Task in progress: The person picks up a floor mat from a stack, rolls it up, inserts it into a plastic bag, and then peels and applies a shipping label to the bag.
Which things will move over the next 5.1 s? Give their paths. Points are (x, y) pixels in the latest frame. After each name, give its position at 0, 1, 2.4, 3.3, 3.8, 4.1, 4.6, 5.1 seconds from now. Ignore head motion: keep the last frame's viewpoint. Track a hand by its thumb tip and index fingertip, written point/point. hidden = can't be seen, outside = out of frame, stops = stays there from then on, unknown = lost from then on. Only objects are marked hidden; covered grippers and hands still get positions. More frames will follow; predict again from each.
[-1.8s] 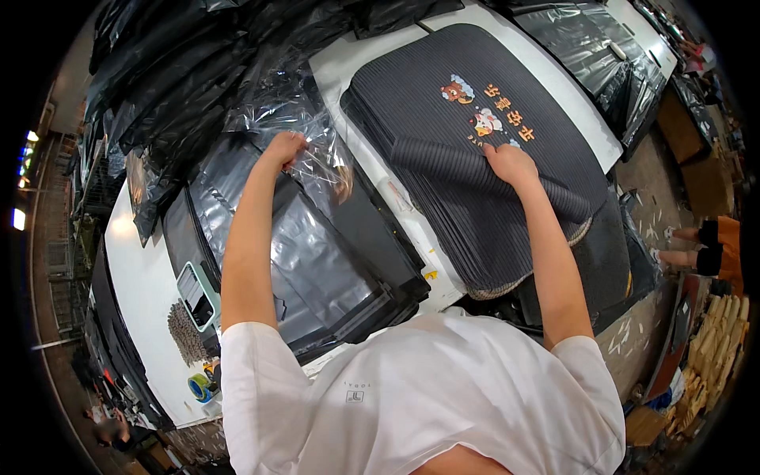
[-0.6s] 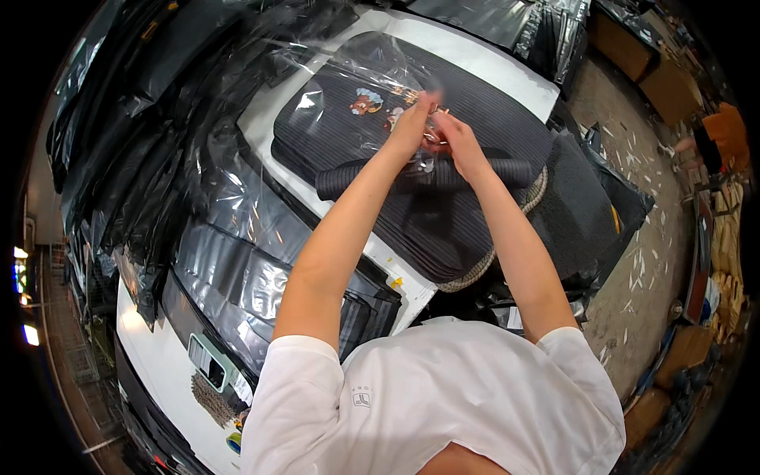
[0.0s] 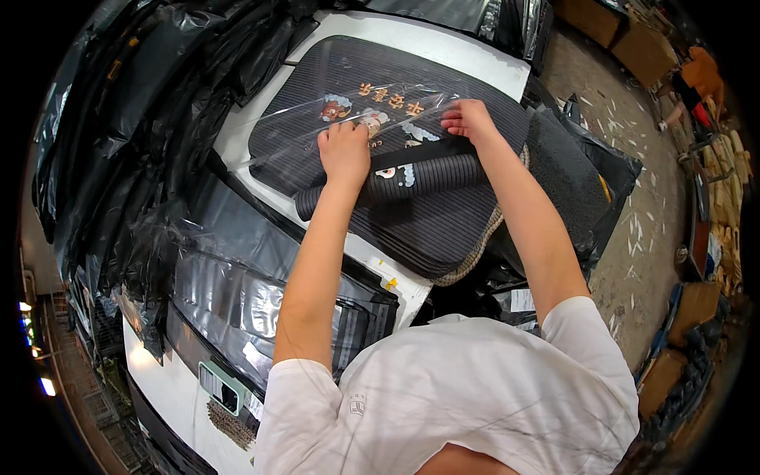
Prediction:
rolled gray ribbed floor mat: (398, 182) (398, 182) (398, 182) (400, 176) (412, 188) (427, 194) (432, 188) (439, 199)
clear plastic wrapping sheet: (356, 116) (375, 141) (399, 117) (376, 134) (382, 139) (397, 146) (425, 155) (439, 174)
left hand: (363, 145)/(364, 131) (379, 181)/(379, 175) (379, 158)/(355, 131) (396, 168)/(390, 163) (396, 204)/(398, 174) (426, 211)/(419, 170) (420, 200)/(414, 167) (406, 187)/(399, 160)
right hand: (453, 100)/(446, 108) (410, 129)/(399, 120) (493, 132)/(491, 118) (410, 189)/(409, 156) (450, 204)/(439, 167) (446, 210)/(443, 170) (446, 211)/(447, 172) (441, 231)/(446, 185)

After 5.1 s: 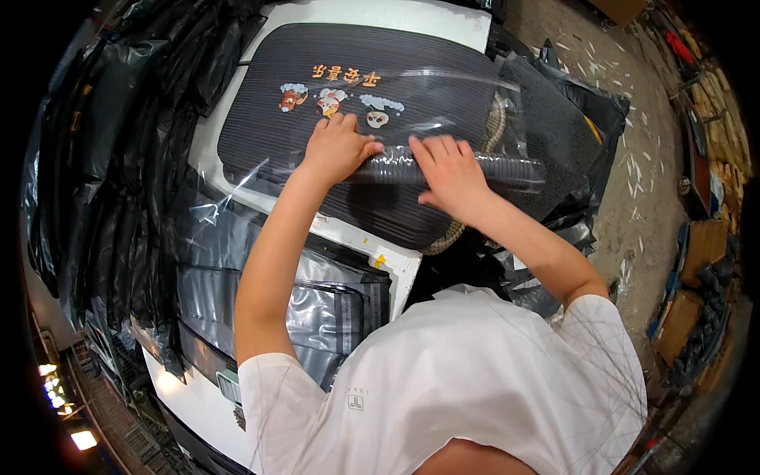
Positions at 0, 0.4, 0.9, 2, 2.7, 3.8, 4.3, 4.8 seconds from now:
rolled gray ribbed floor mat: (410, 166) (410, 174) (379, 248) (435, 297) (473, 299) (428, 271) hidden hidden
clear plastic wrapping sheet: (410, 140) (410, 162) (366, 255) (422, 318) (469, 327) (435, 299) hidden hidden
dark gray plastic mailer bag: (243, 306) (243, 306) (243, 306) (257, 323) (390, 235) (383, 239) (383, 233) (411, 249)
left hand: (378, 160)/(367, 133) (373, 169)/(371, 149) (357, 250)/(358, 243) (323, 326)/(316, 321) (439, 334)/(446, 341) (422, 345)/(416, 342) (418, 311)/(420, 296) (435, 335)/(433, 327)
right hand: (422, 198)/(417, 150) (424, 184)/(417, 159) (409, 284)/(379, 236) (457, 328)/(464, 314) (464, 274)/(452, 278) (473, 303)/(477, 294) (467, 276)/(459, 272) (462, 330)/(460, 324)

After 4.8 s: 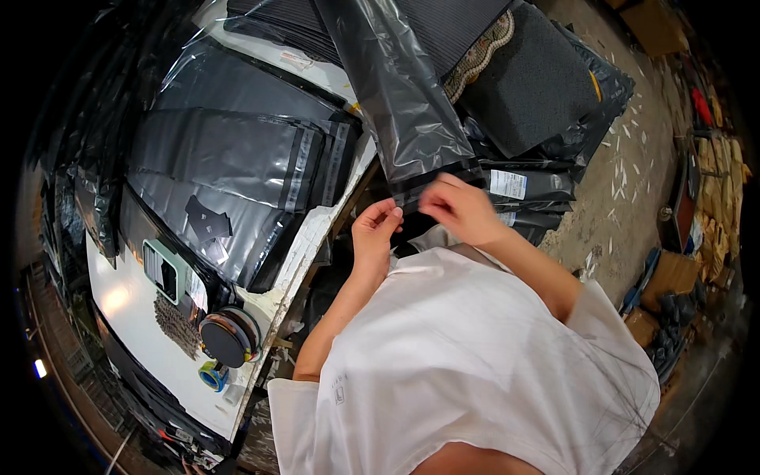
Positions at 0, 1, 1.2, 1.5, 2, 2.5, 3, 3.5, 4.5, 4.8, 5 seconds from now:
dark gray plastic mailer bag: (394, 89) (393, 91) (395, 101) (397, 94) (373, 50) (392, 11) (390, 19) stops
white printed shipping label: (197, 290) (197, 290) (197, 290) (197, 290) (197, 290) (197, 290) (199, 291) (217, 238) (233, 244) (234, 240) (235, 236)
left hand: (398, 210)/(396, 202) (404, 216)/(405, 205) (405, 216)/(403, 206) (377, 166)/(374, 128) (366, 98)/(366, 114) (374, 143)/(376, 132) (216, 290)/(208, 285) (257, 272)/(246, 268) (265, 285)/(262, 283) stops
right hand: (430, 210)/(429, 203) (410, 206)/(409, 199) (478, 208)/(477, 201) (489, 144)/(489, 99) (413, 79)/(420, 78) (426, 34)/outside (292, 189)/(270, 183) (251, 242)/(245, 241) (266, 251)/(248, 214) (266, 245)/(252, 207) (267, 241)/(253, 202)

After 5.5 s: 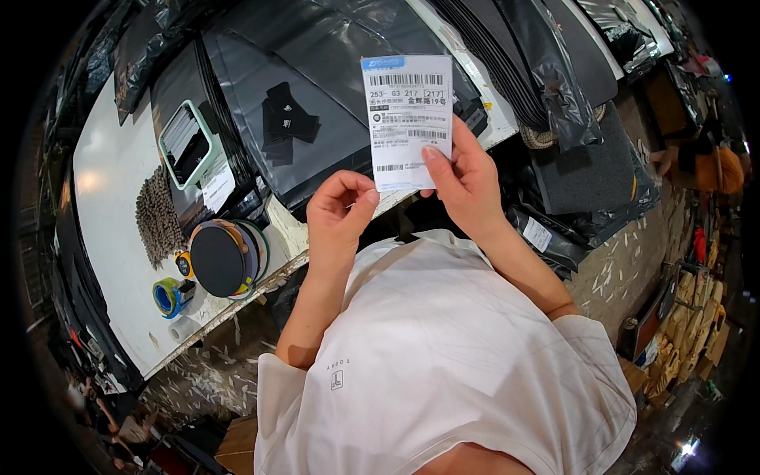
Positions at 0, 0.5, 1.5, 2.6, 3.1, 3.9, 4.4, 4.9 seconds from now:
dark gray plastic mailer bag: (552, 68) (552, 68) (552, 68) (549, 55) (557, 63) (560, 229) stops
white printed shipping label: (407, 122) (380, 154) (564, 99) (568, 79) (572, 80) (555, 222) stops
white label backing paper: hidden (403, 190) (483, 127) (491, 126) (496, 157) (462, 187) (439, 207) hidden
left hand: (375, 195)/(371, 190) (390, 187)/(384, 183) (478, 160)/(475, 148) (488, 153)/(503, 129) (472, 175)/(498, 161) (427, 223)/(435, 216) (454, 190)/(466, 164) (415, 171)/(425, 147)
right hand: (425, 154)/(426, 111) (425, 146)/(409, 152) (567, 98)/(572, 93) (552, 137)/(552, 108) (544, 118)/(573, 90) (512, 196)/(522, 203) (449, 184)/(426, 180) (504, 222)/(505, 214)

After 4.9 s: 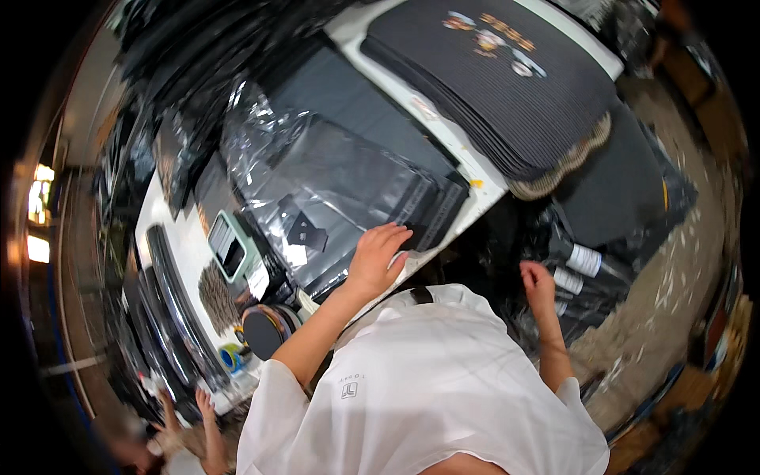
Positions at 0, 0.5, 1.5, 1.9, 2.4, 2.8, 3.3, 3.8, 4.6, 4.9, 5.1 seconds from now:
gray cartoon floor mat with black underside: (493, 65) (490, 60) (504, 133) (496, 136) (468, 81) (439, 46) (462, 83) stops
left hand: (405, 257)/(410, 234) (392, 251)/(391, 236) (482, 201)/(473, 195) (471, 212)/(464, 209) (371, 86)/(355, 76) (365, 131)/(355, 125) (363, 66)/(330, 11) unknown
right hand: (523, 275)/(523, 266) (532, 160)/(530, 146) (643, 194)/(635, 195) (623, 167)/(612, 169) (625, 115)/(614, 116) (525, 56)/(525, 45) (676, 121)/(665, 85) unknown

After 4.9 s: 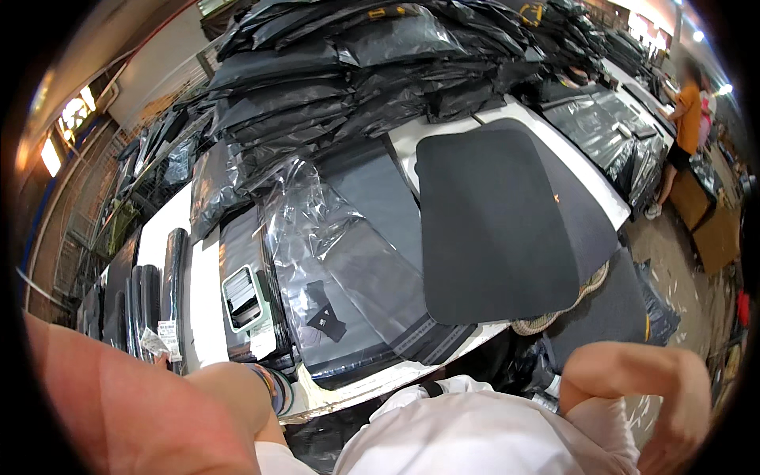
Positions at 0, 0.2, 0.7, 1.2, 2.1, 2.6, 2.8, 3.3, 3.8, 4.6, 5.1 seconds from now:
small black tag: hidden hidden hidden hidden hidden hidden hidden hidden (318, 319) (391, 353) (513, 308)
right hand: outside (658, 452)/(629, 474) (588, 419)/(541, 425) outside (677, 431)/(538, 474) unknown

